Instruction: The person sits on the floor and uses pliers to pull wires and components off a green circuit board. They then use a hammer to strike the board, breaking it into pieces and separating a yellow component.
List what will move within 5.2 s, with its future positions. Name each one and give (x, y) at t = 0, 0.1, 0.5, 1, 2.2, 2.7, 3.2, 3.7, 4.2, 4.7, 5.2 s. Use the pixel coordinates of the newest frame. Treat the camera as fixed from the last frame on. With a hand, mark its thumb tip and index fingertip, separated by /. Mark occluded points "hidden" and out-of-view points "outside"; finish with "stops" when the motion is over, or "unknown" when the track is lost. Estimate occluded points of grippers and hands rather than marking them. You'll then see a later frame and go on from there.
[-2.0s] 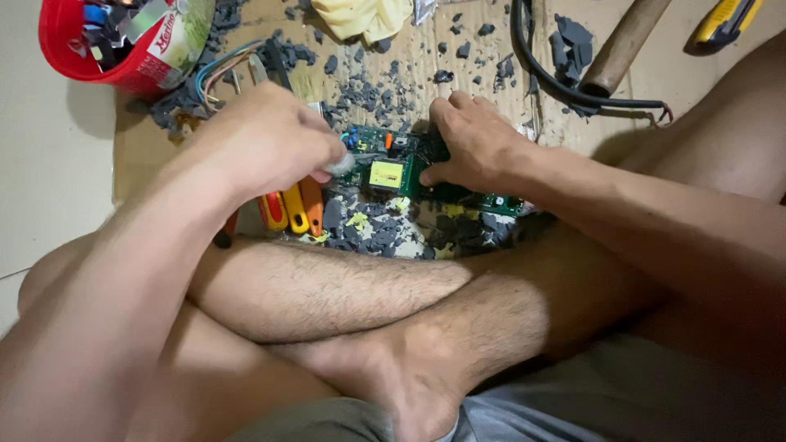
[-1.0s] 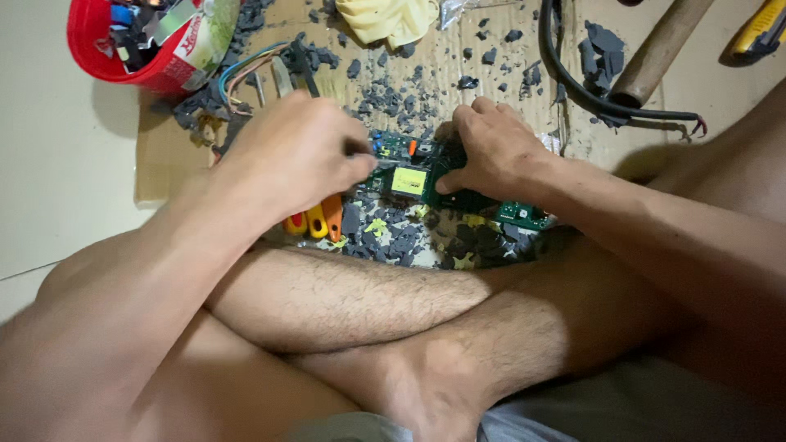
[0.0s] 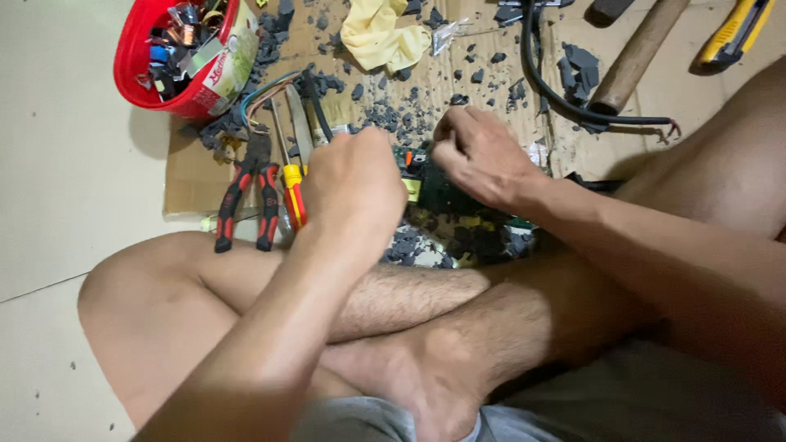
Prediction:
small chisel with amber handle: hidden hidden hidden (379, 181) (387, 194) (394, 175) (368, 182) (384, 174) (373, 175) (369, 180) (364, 185)
left hand: (375, 180)/(378, 172) (380, 176)/(372, 172) (397, 162)/(381, 148) (374, 175)/(370, 166) (385, 203)/(382, 199) (393, 188)/(391, 187) (373, 183)/(371, 206) (377, 187)/(366, 183) (389, 173)/(355, 184) (374, 196)/(369, 201) (362, 180)/(368, 195)
right hand: (433, 155)/(441, 151) (425, 139)/(440, 156) (411, 164)/(433, 159) (409, 172)/(432, 159) (408, 158)/(428, 156) (414, 164)/(430, 157) (417, 168)/(428, 162) (419, 164)/(426, 161) (421, 169)/(427, 163) (419, 171)/(431, 163) (416, 165)/(426, 162)

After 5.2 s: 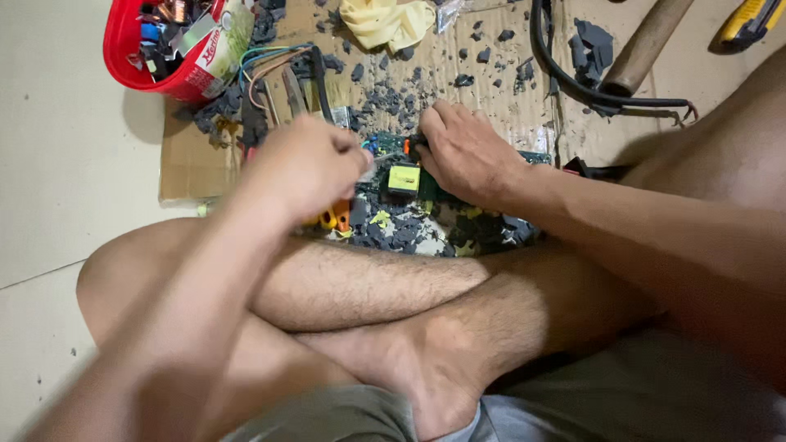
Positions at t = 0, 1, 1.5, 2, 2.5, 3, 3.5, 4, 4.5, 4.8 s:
small chisel with amber handle: (366, 169) hidden hidden (382, 164) (384, 171) (386, 180) (390, 174) (385, 167) (370, 168) hidden
left hand: (364, 164)/(370, 180) (387, 206)/(375, 210) (378, 172)/(353, 179) (368, 159)/(355, 176) (374, 167)/(365, 176) (383, 194)/(377, 208) (383, 189)/(374, 201) (376, 174)/(363, 177) (368, 170)/(359, 180) (365, 162)/(358, 174)
right hand: (420, 150)/(431, 147) (414, 166)/(430, 158) (419, 163)/(428, 153) (415, 163)/(425, 148) (421, 164)/(422, 144) (415, 156)/(422, 150) stops

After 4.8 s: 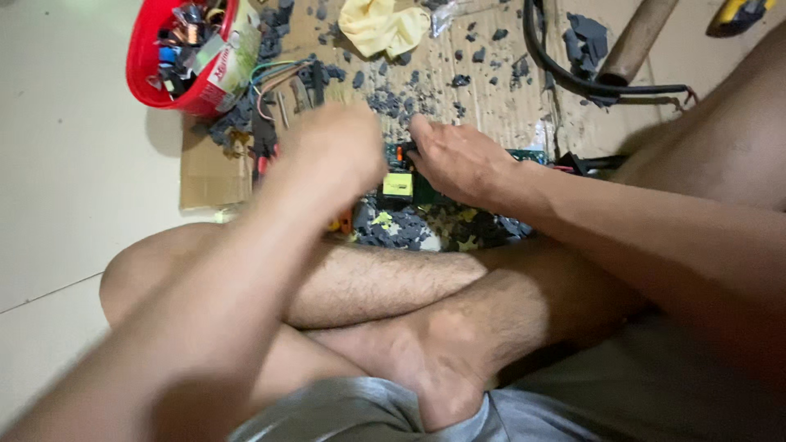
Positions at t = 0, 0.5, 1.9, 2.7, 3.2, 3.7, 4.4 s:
green circuit board: (430, 179) (433, 177) (442, 152) (475, 96) (473, 85) (476, 76) (432, 93)
left hand: (367, 159)/(362, 171) (362, 174)/(360, 174) (377, 203)/(378, 196) (339, 175)/(315, 164) (372, 189)/(355, 171) (382, 181)/(375, 163) (446, 126)/(417, 147)
right hand: (420, 154)/(421, 148) (423, 160)/(429, 150) (450, 142)/(442, 116) (491, 91)/(498, 91) (488, 99)/(492, 105) (483, 112)/(495, 94) outside

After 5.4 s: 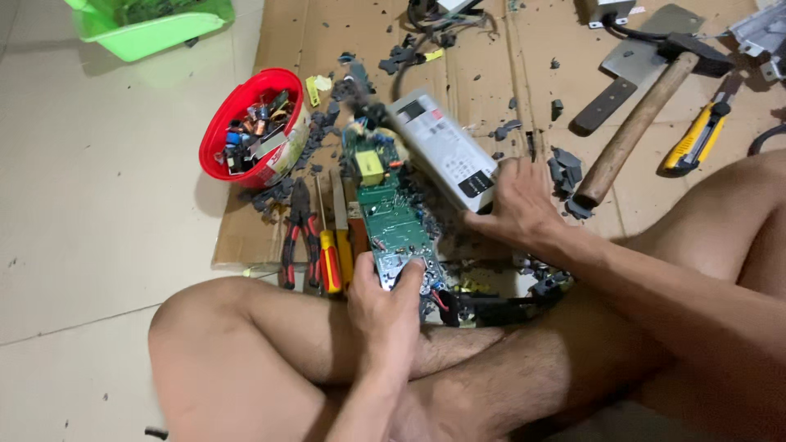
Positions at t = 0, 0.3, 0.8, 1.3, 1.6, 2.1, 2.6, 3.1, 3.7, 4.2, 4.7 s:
green circuit board: (391, 211) (404, 202) (450, 200) (462, 181) (467, 187) (469, 178) (467, 175) (458, 165) (463, 157) (480, 184) (476, 180)
silver power supply with black cables: (447, 150) (432, 154) (428, 162) stops
wooden-handled hammer: (645, 113) (645, 113) (645, 113) (645, 113) (645, 113) (645, 113) (645, 113) (662, 113) (669, 119) (430, 158) (435, 260)
left hand: (417, 264)/(376, 259) (425, 261)/(409, 261) (467, 237)/(464, 244) (401, 284)/(398, 283) (429, 307)/(419, 302) (415, 292)/(397, 274) (571, 207)/(558, 209) (609, 191)/(602, 164) (680, 147)/(673, 161) (473, 187)/(428, 186) (446, 266)/(437, 290)
right hand: (463, 220)/(500, 183) (465, 185)/(473, 164) (458, 224)/(449, 207) (473, 222)/(476, 196) (443, 216)/(471, 182) (455, 227)/(460, 207) (465, 216)/(469, 201) (449, 221)/(452, 202) (518, 213)/(512, 209) (481, 206)/(484, 196) (482, 203)/(483, 197)

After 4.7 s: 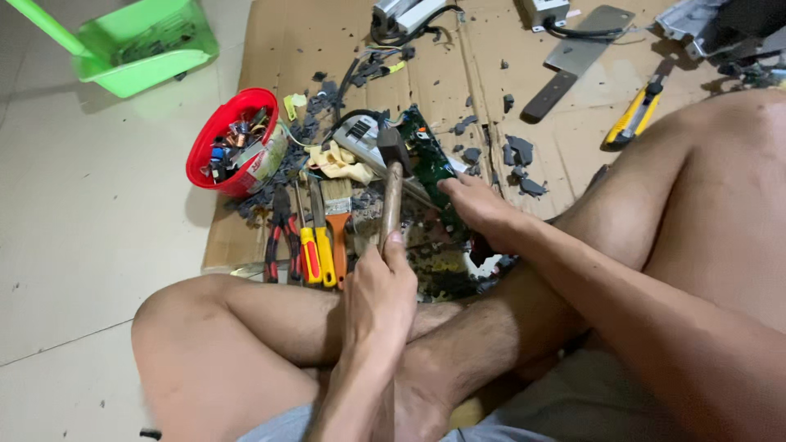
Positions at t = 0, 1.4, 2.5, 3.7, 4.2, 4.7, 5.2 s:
green circuit board: (432, 168) (426, 167) (430, 174) (430, 170) (415, 166) (428, 191) (432, 188)
wooden-handled hammer: (391, 233) (355, 122) (391, 219) (389, 212) (374, 226) (359, 235) (366, 238)
left hand: (399, 235)/(400, 265) (358, 107)/(347, 123) (401, 221)/(396, 252) (405, 210)/(393, 240) (388, 222)/(380, 253) (357, 211)/(370, 243) (366, 217)/(373, 243)
right hand: (437, 186)/(442, 185) (439, 192)/(449, 182) (440, 196)/(437, 206) (434, 197)/(438, 199) (424, 195)/(427, 200) (428, 192)/(413, 217) (433, 184)/(422, 209)

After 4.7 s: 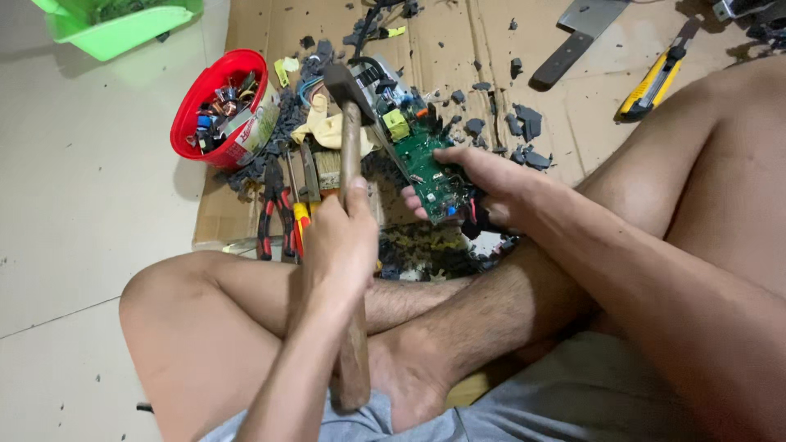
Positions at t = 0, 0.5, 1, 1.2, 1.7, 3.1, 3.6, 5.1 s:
green circuit board: (427, 162) (432, 159) (425, 166) (426, 170) (424, 161) (466, 41) (444, 44) (427, 35)
wooden-handled hammer: (352, 209) (360, 212) (360, 229) (361, 228) (368, 244) (393, 189) (384, 170) (384, 163)
left hand: (350, 182)/(365, 217) (360, 189)/(369, 218) (363, 204)/(378, 241) (364, 206)/(381, 241) (370, 214)/(388, 254) (399, 178)/(413, 221) (398, 163)/(400, 200) (389, 141)/(401, 184)
right hand: (427, 162)/(411, 190) (433, 154)/(421, 181) (437, 173)/(444, 197) (440, 182)/(466, 194) (423, 245)/(458, 189) (466, 43)/(477, 23) (444, 45)/outside (421, 26)/(425, 18)

